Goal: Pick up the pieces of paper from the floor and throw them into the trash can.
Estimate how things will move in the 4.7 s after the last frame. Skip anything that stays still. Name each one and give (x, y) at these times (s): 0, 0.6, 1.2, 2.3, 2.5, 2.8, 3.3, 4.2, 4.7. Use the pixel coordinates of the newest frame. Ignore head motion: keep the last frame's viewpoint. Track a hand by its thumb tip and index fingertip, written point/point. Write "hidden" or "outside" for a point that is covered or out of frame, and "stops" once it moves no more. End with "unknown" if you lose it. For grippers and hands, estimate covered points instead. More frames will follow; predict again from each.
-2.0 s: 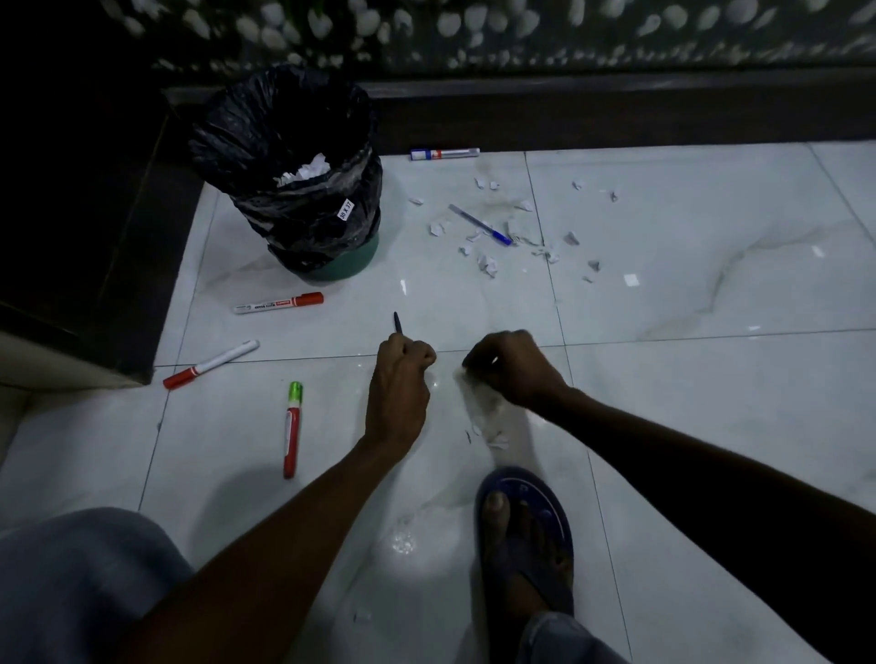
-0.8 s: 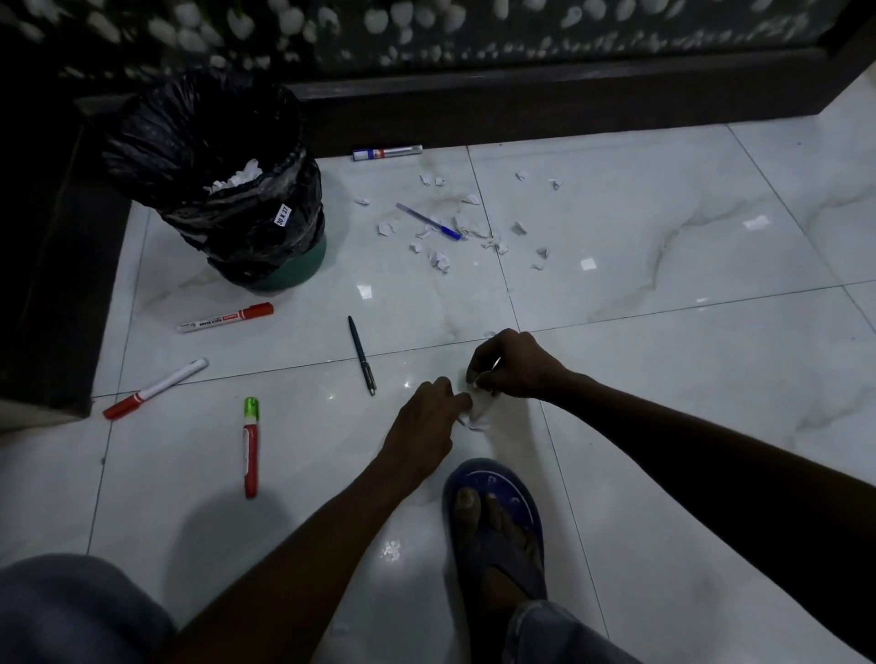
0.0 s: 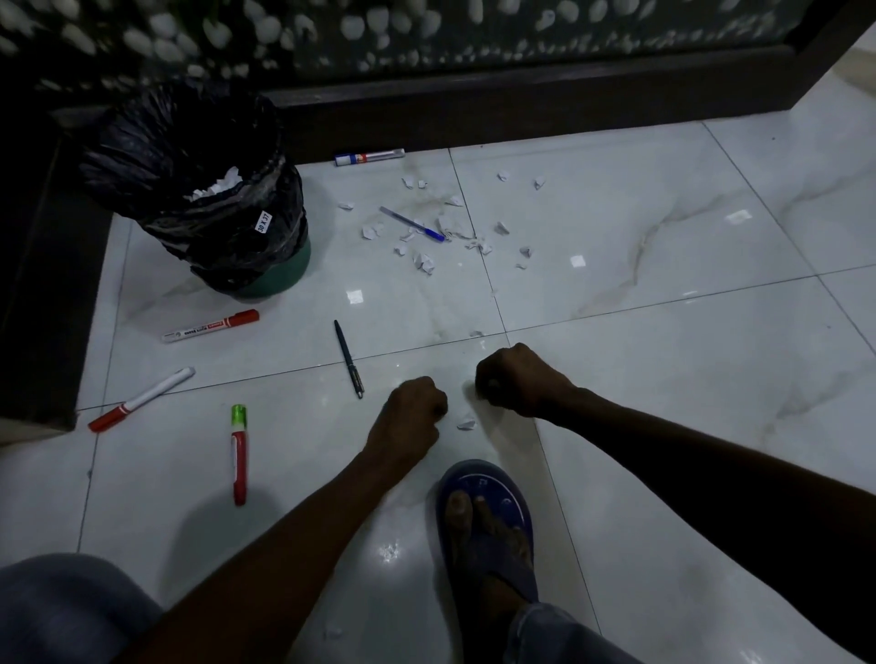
bunch of white paper scraps: (424, 263) (424, 263) (424, 263) (424, 263) (422, 257) (418, 249) (400, 225) (250, 120) (239, 104)
bunch of white paper scraps: (452, 229) (452, 229) (452, 229) (452, 229) (449, 227) (445, 224) (433, 200) (262, 104) (287, 95)
left hand: (419, 424)/(435, 421) (362, 305)/(373, 299) (147, 154)/(156, 142) (404, 248)/(360, 222) (440, 255)/(393, 223) (410, 253)/(412, 248) (400, 230)/(399, 224) (272, 142)/(262, 145) (253, 125)/(241, 119)
right hand: (496, 394)/(488, 396) (444, 381)/(435, 384) (198, 142)/(190, 135) (486, 244)/(492, 232) (454, 247)/(455, 205) (446, 237)/(430, 220) (425, 210)/(428, 204) (263, 124)/(276, 114) (291, 124)/(307, 110)

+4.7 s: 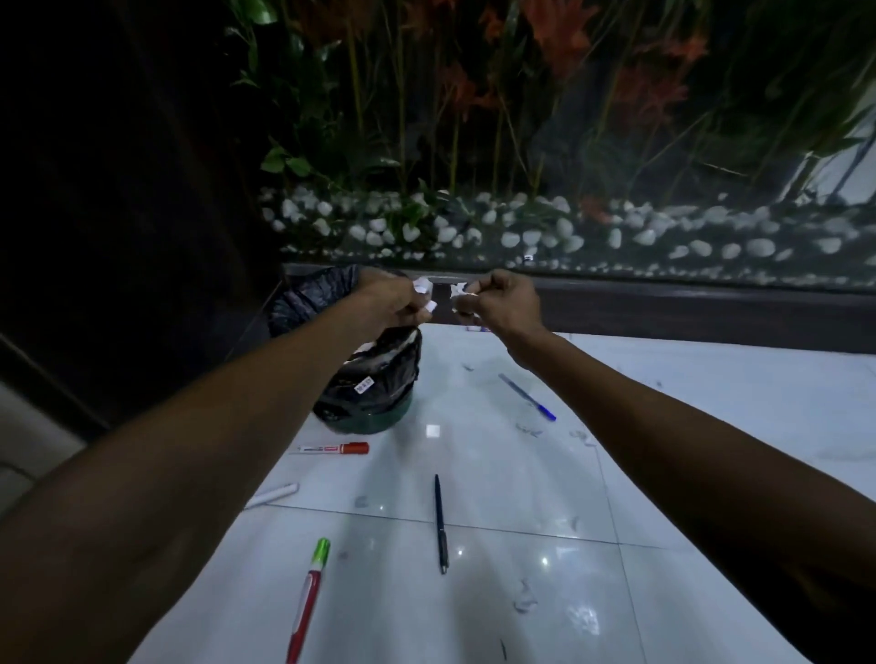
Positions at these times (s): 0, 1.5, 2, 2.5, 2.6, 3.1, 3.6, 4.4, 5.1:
left hand: (428, 305)/(423, 302) (475, 379)/(480, 363) (514, 408)/(530, 396) (516, 430)/(525, 433) (513, 430)/(526, 426) (495, 438)/(502, 439) (524, 492)/(546, 470) (540, 510)/(544, 497) (397, 286)/(393, 289)
right hand: (457, 309)/(473, 302) (537, 378)/(521, 360) (567, 398)/(537, 384) (539, 398)/(534, 401) (543, 402)/(540, 406) (542, 447)/(540, 432) (582, 423)/(572, 416) (564, 442)/(554, 444) (430, 280)/(434, 274)

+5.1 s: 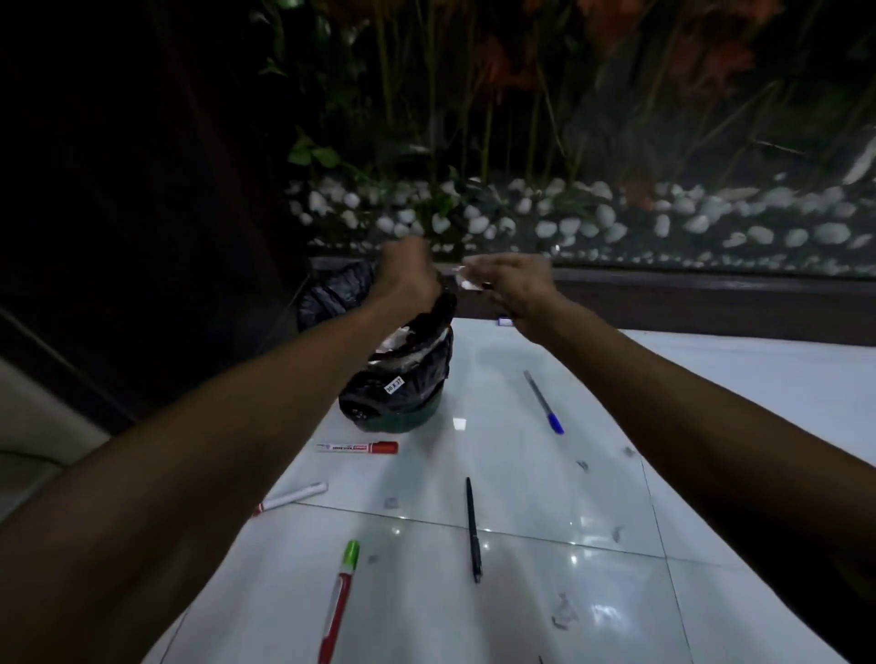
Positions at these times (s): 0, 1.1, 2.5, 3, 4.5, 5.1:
left hand: (428, 281)/(424, 284) (625, 599)/(573, 508) (403, 502)/(409, 495) (413, 488)/(415, 496) (394, 503)/(401, 492) (494, 456)/(500, 455)
right hand: (463, 274)/(467, 268) (637, 533)/(628, 497) (549, 542)/(532, 536) (565, 598)/(568, 588) (594, 474)/(582, 480) (632, 450)/(633, 447)

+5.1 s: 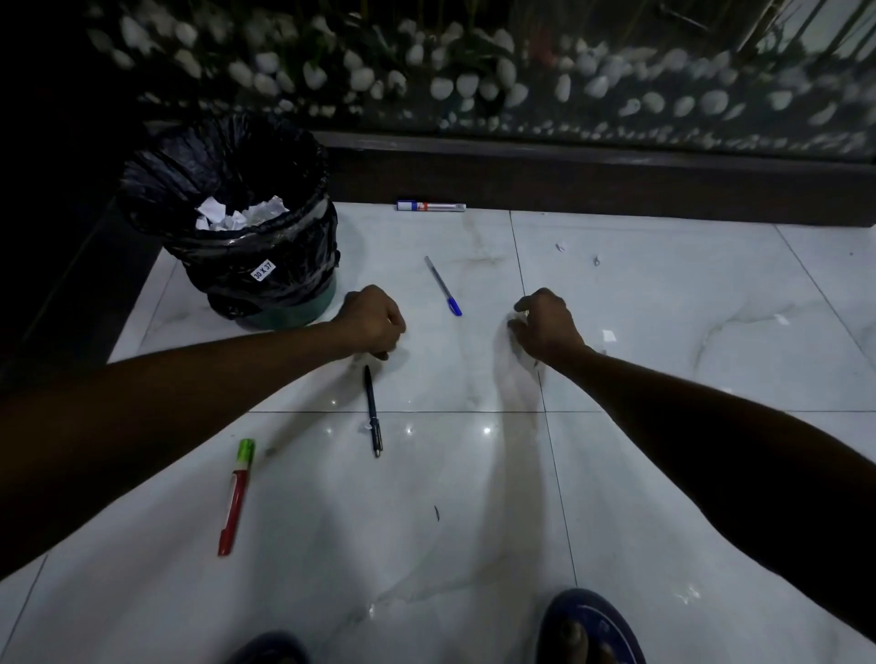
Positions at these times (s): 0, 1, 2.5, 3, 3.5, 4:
black pen: (372, 411) (389, 433) hidden hidden hidden hidden
left hand: (390, 340)/(396, 339) (369, 422)/(379, 423) (536, 367)/(542, 357) (529, 343)/(535, 319) (527, 350)/(536, 345) (521, 334)/(537, 327)
right hand: (523, 324)/(524, 321) (530, 338)/(516, 320) (582, 349)/(568, 331) (591, 334)/(582, 330) (600, 284)/(597, 279) (592, 272)/(588, 272)

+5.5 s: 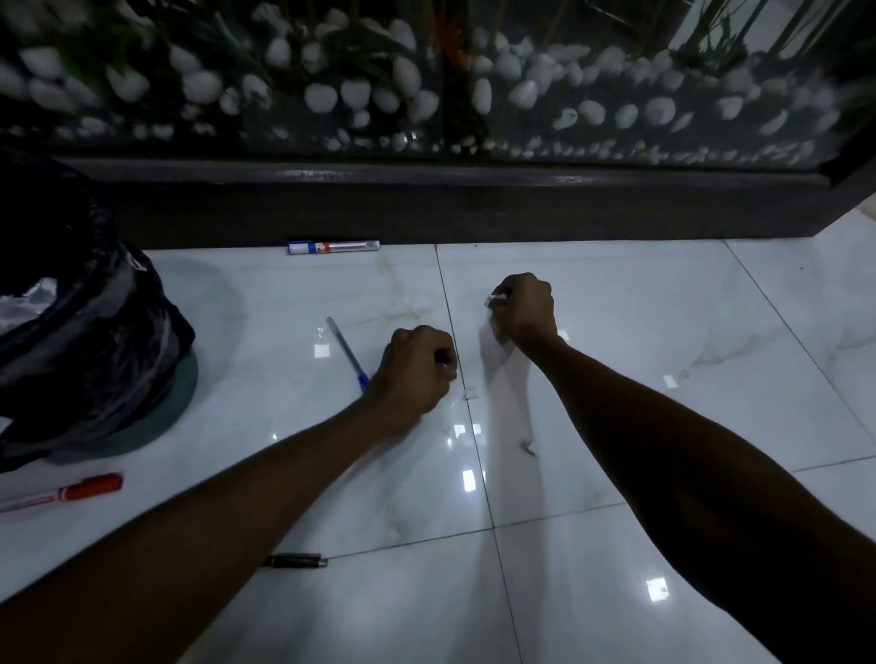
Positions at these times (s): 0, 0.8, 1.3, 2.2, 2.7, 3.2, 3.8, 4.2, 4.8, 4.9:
small white paper bits: (495, 297) outside hidden hidden hidden hidden hidden hidden hidden hidden
left hand: (436, 373)/(448, 376) outside (116, 201)/(103, 208) (471, 408)/(465, 394) (453, 394)/(463, 370) (182, 240)/(213, 245) outside outside unknown
right hand: (495, 305)/(496, 305) outside (251, 247)/(240, 246) (548, 441)/(535, 443) (521, 414)/(517, 403) (283, 292)/(272, 290) outside outside unknown

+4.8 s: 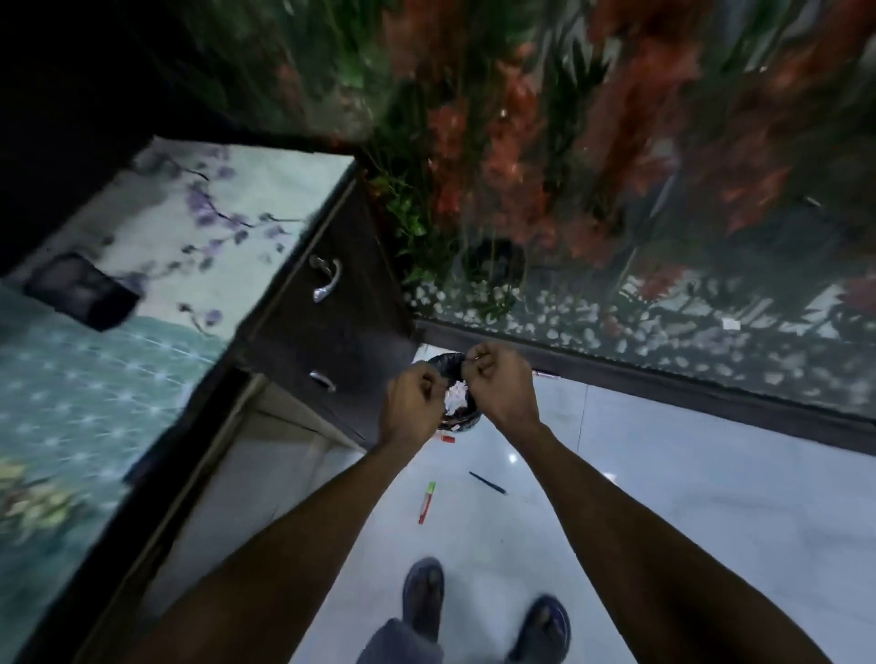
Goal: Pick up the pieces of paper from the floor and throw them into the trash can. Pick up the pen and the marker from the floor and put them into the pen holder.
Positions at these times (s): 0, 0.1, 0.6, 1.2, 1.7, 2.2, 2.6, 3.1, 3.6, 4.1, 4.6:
black mesh pen holder: (85, 292) (85, 292) (85, 292) (69, 279) (144, 248) (400, 268) (497, 377) (499, 437) (506, 424) (503, 432) (503, 432)
blue-capped ballpoint pen: (533, 428) (533, 428) (533, 428) (533, 428) (533, 428) (533, 428) (533, 428) (533, 428) (530, 419) (530, 425) (519, 418)
left hand: (438, 382)/(436, 395) (415, 362)/(413, 376) (126, 333)/(124, 330) (84, 274)/(2, 274) (147, 245)/(98, 232) (419, 276)/(381, 251) (512, 387)/(484, 360) (510, 450)/(490, 425) (513, 439)/(500, 413) (489, 448)/(488, 440) (436, 458)/(446, 456)
right hand: (473, 368)/(469, 367) (458, 350)/(453, 347) (224, 263)/(216, 262) (86, 267)/(81, 269) (169, 254)/(174, 250) (448, 260)/(455, 262) (533, 371)/(533, 369) (523, 455)/(524, 451) (525, 431)/(535, 426) (533, 435)/(539, 434) (516, 419)/(519, 426)

